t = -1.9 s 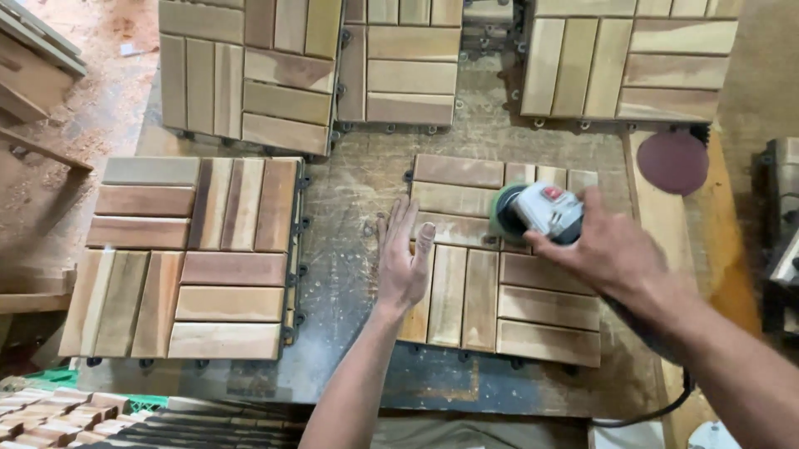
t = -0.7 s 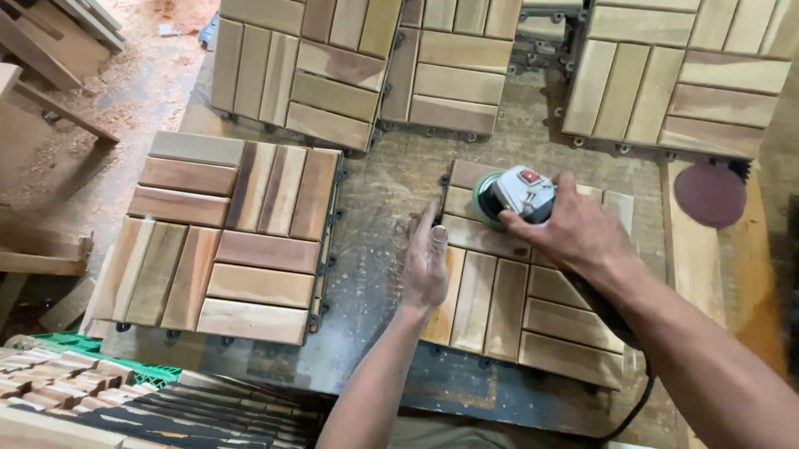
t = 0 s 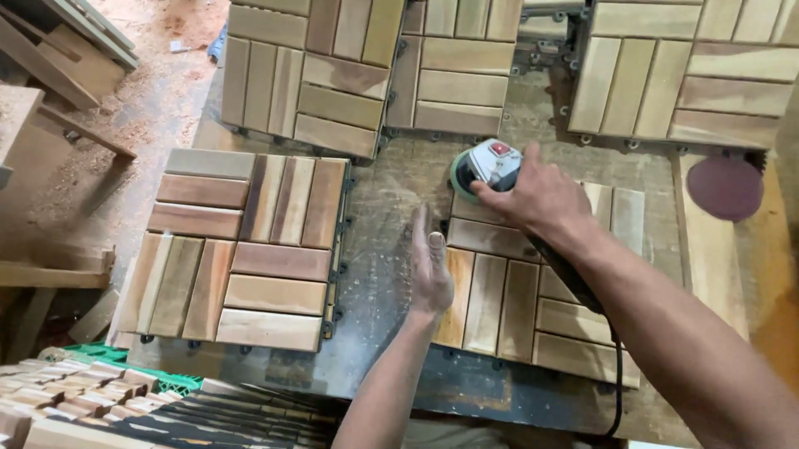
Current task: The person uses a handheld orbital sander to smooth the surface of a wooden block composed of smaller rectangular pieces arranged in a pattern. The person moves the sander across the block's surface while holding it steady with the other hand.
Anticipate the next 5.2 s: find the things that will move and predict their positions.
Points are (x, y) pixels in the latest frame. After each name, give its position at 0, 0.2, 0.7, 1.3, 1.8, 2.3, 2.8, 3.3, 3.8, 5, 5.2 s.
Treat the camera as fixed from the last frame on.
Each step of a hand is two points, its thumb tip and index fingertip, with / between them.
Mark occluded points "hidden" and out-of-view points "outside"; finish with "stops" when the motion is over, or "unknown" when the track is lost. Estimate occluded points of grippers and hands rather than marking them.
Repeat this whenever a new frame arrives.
handheld orbital sander with green pad: (497, 170) (517, 165) (596, 172) (690, 197) (585, 191) (575, 195) (581, 197) (570, 208) (595, 196) (603, 201) (583, 225)
left hand: (434, 233)/(423, 205) (436, 232)/(424, 204) (450, 230)/(440, 203) (451, 234)/(451, 211) (455, 231)/(450, 211) (453, 231)/(448, 207) (457, 233)/(449, 209) (461, 231)/(448, 208) (518, 260)/(473, 191) (507, 224)/(489, 178) (494, 186)/(478, 153)
right hand: (471, 188)/(524, 169) (492, 184)/(549, 165) (574, 179)/(629, 170) (661, 192)/(734, 203) (562, 197)/(618, 191) (547, 201)/(609, 200) (553, 203)/(624, 186) (545, 222)/(604, 203) (566, 213)/(629, 187) (574, 221)/(638, 199) (563, 254)/(615, 216)

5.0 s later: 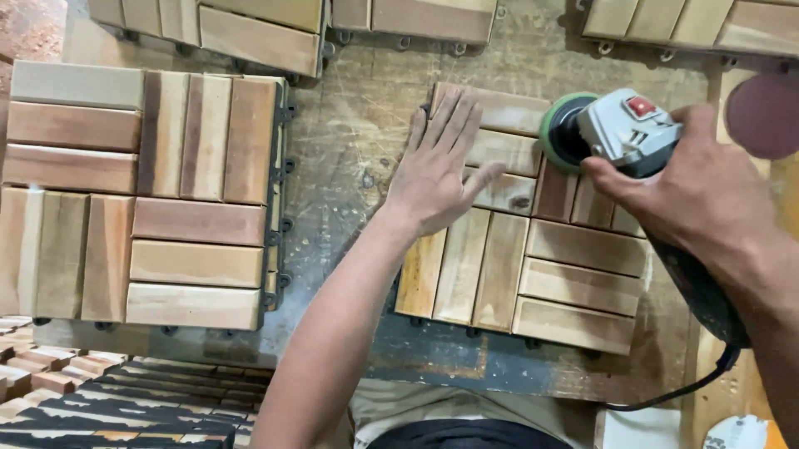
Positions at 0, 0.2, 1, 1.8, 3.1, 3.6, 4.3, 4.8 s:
handheld orbital sander with green pad: (630, 135) (599, 169) (618, 137) (580, 171) (625, 171) (584, 161) (576, 116) (520, 118)
left hand: (500, 166)/(479, 101) (486, 113)/(466, 65) (496, 205)/(470, 144) (481, 217)/(457, 150) (524, 184)/(497, 106) (495, 230)/(461, 146) (489, 253)/(438, 171) (483, 296)/(424, 226)
right hand: (589, 163)/(678, 132) (570, 208)/(642, 156) (580, 163)/(665, 129) (556, 208)/(623, 153) (596, 206)/(668, 159) (556, 197)/(627, 144) (540, 145)/(617, 103) (493, 154)/(563, 106)

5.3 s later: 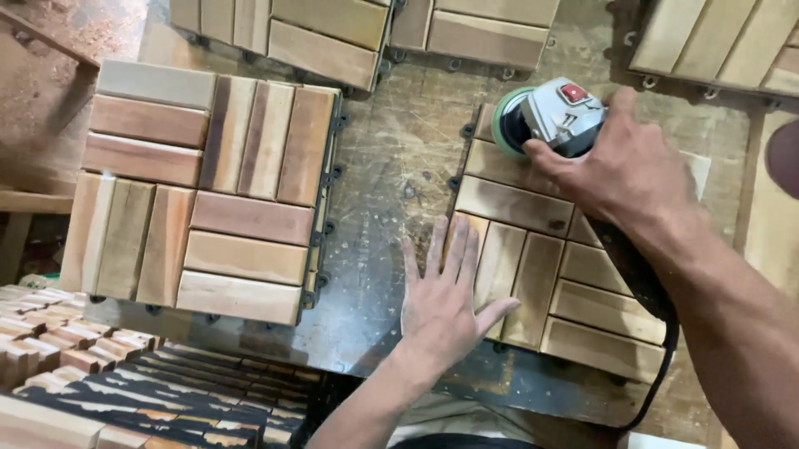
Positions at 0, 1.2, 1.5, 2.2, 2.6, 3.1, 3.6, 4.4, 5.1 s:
handheld orbital sander with green pad: (564, 118) (644, 150) (635, 150) (660, 224) (691, 138) (759, 163) (770, 197) (705, 166) (690, 231)
left hand: (521, 302)/(474, 226) (521, 230)/(502, 145) (520, 228)/(501, 146) (557, 235)/(553, 142) (559, 243)/(562, 139) (570, 238)/(574, 133) (584, 165)/(556, 105) (560, 148)/(558, 111) (556, 162)/(492, 136)
right hand: (534, 146)/(607, 115) (605, 170)/(695, 147) (600, 176)/(684, 143) (631, 255)/(704, 213) (654, 160)/(734, 134) (717, 184)/(798, 182) (734, 213)/outside (670, 193)/(745, 162) (664, 258)/(730, 226)

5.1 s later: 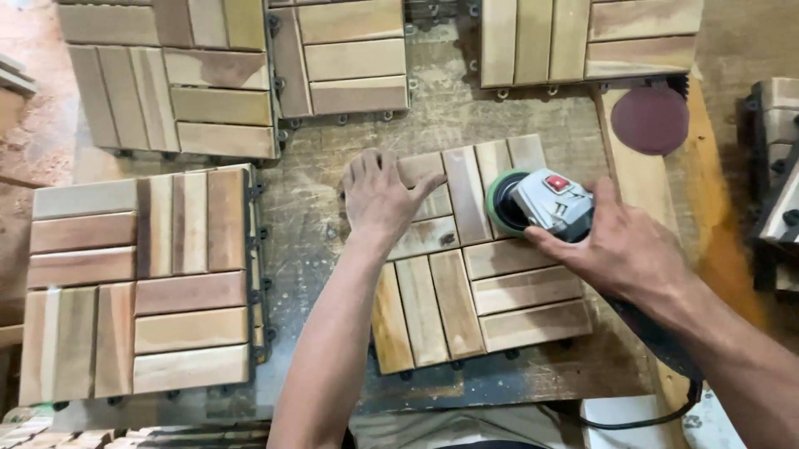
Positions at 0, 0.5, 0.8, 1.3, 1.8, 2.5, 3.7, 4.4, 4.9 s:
handheld orbital sander with green pad: (552, 206) (556, 235) (561, 292) (503, 301) (498, 297) (501, 274) (483, 290) (466, 351) (463, 246)
square wooden slat tile: (462, 248) (482, 248) (493, 255) (498, 243) (493, 238) stops
left hand: (444, 176)/(390, 167) (416, 259)/(369, 273) (427, 296)/(410, 325) (421, 199)/(401, 164) (405, 183)/(398, 149) (408, 185)/(396, 149) (430, 183)/(444, 157) (404, 175)/(434, 147) (391, 174)/(436, 151)
right hand: (534, 234)/(585, 192) (528, 274)/(590, 221) (542, 335)/(582, 259) (495, 343)/(515, 268) (495, 343)/(509, 269) (501, 319)/(514, 249) (483, 337)/(494, 258) (465, 400)/(469, 309) (456, 290)/(478, 220)

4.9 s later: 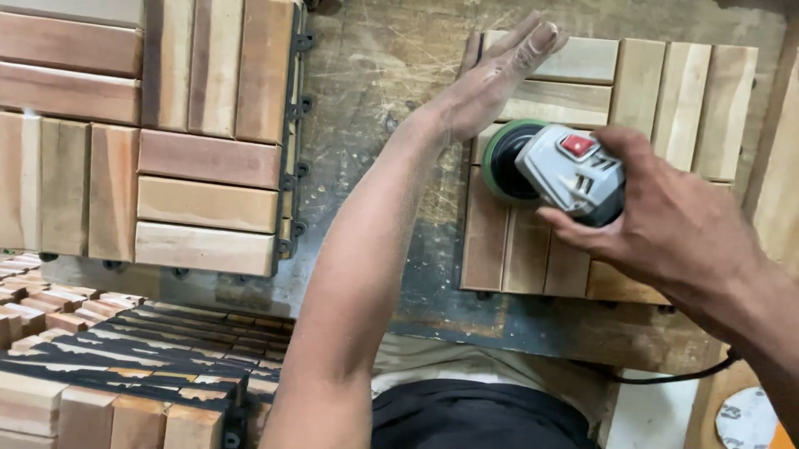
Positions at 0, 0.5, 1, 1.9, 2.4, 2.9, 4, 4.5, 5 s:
handheld orbital sander with green pad: (571, 173) (598, 247) (674, 264) (719, 292) (729, 275) (713, 289) (714, 273) (745, 236) (672, 239)
square wooden slat tile: (602, 171) (603, 174) (570, 196) (550, 167) (557, 172) (555, 198) stops
left hand: (541, 40)/(570, 35) (561, 75)/(568, 33) (503, 138)/(441, 93) (607, 315)/(554, 231) (508, 223)/(454, 151) (537, 163)/(495, 87) (569, 128)/(523, 45) stops
right hand: (549, 225)/(599, 145) (582, 299)/(622, 227) (637, 307)/(700, 232) (675, 331)/(751, 267) (684, 312)/(764, 237) (673, 324)/(737, 246) (667, 300)/(746, 231) (701, 251)/(786, 187) (631, 277)/(705, 198)

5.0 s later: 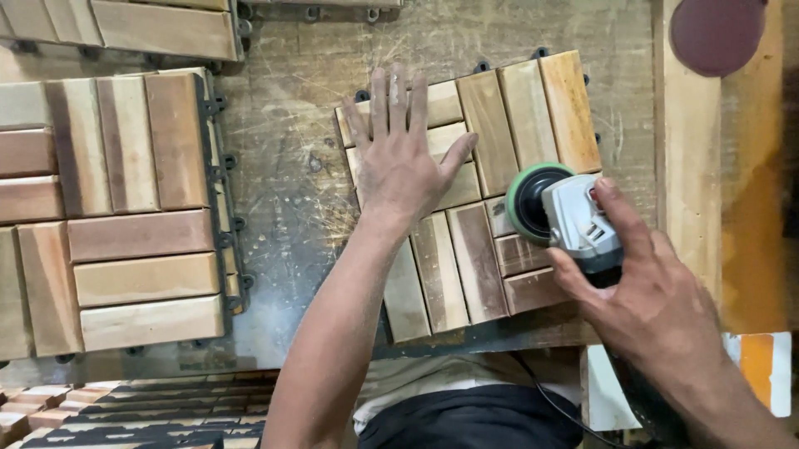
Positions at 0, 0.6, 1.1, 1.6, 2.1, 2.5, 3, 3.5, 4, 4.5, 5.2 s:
handheld orbital sander with green pad: (583, 223) (686, 224) (643, 264) (614, 274) (583, 288) (603, 276) (635, 278) (609, 317) (557, 310) (660, 250) (645, 208)
square wooden slat tile: (483, 200) (483, 200) (483, 200) (487, 203) (485, 202) (479, 180) stops
left hand: (475, 137)/(419, 71) (475, 136)/(419, 71) (495, 250)/(457, 174) (486, 332)/(439, 263) (491, 341)/(458, 240) (456, 315)/(435, 207) (440, 211)/(416, 157) stops
right hand: (555, 265)/(603, 180) (652, 242)/(714, 186) (610, 293)/(667, 222) (585, 309)/(633, 229) (560, 327)/(598, 241) (574, 314)/(620, 232) (598, 304)/(664, 232) (580, 362)/(636, 273) (528, 363)/(574, 269) (625, 281)/(681, 210) (612, 236)/(669, 163)

